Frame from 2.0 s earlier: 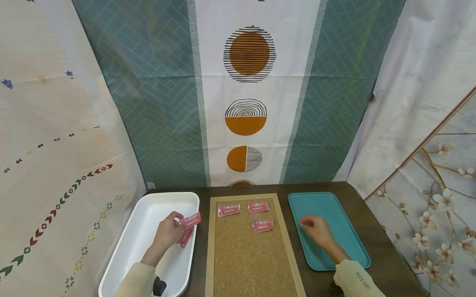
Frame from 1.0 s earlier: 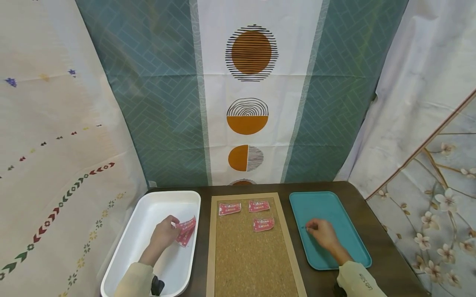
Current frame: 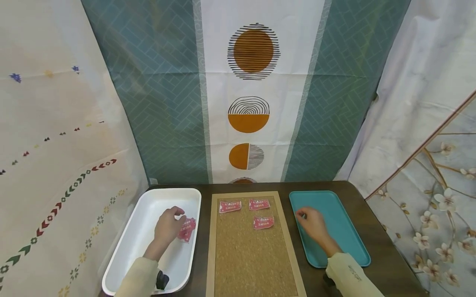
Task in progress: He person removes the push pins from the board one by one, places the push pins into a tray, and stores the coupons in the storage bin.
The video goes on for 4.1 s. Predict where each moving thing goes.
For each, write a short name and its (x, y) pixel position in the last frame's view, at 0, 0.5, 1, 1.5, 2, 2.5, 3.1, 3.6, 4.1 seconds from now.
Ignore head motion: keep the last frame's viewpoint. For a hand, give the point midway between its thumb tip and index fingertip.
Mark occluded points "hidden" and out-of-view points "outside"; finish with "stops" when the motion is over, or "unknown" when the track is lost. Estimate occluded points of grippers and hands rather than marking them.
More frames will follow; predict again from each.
left hand: (181, 217) (194, 208) (204, 208) (208, 206) (212, 204) (214, 205) (216, 205) stops
right hand: (294, 215) (278, 213) (269, 211) (266, 209) (261, 209) (256, 209) (251, 208) (246, 208) (241, 208)

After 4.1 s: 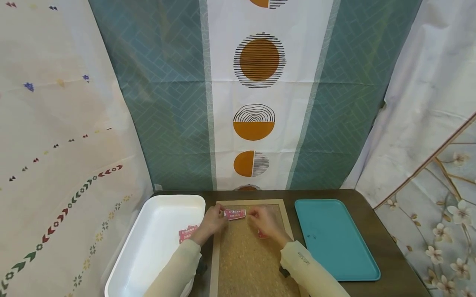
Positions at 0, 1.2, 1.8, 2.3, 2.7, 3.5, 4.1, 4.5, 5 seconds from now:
right hand: (246, 217) (234, 213) stops

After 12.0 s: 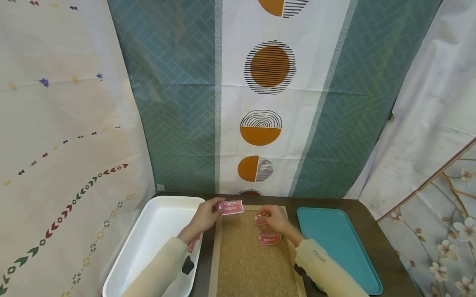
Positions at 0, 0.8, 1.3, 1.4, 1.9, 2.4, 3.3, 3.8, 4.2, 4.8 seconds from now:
pink coupon: (231, 207) (218, 206) (206, 209) (202, 209) (195, 217) (190, 221) (190, 232) stops
small metal push pin: (259, 214) (269, 217) (279, 221) (282, 221) (291, 226) (300, 230) (311, 238) (311, 243) hidden hidden
left hand: (221, 206) (208, 206) (197, 209) (193, 209) (183, 216) (179, 221) (179, 231) (180, 229) (190, 216) (213, 211)
right hand: (256, 217) (269, 218) (277, 222) (279, 223) (290, 227) (299, 232) (309, 239) (309, 244) (305, 236) (292, 230)

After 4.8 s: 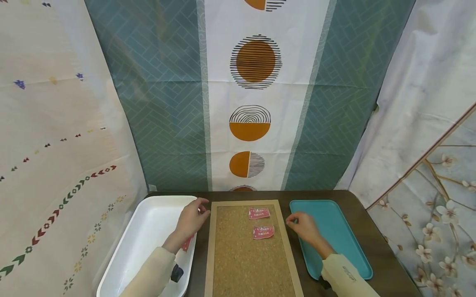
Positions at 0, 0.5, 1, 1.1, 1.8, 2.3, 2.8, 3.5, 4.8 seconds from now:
left hand: (206, 208) (216, 212) (223, 213) (224, 214) (237, 219) (249, 222) (253, 228) (256, 230) (256, 231)
right hand: (285, 223) (277, 221) (274, 222) (273, 222) (268, 224) (262, 226) stops

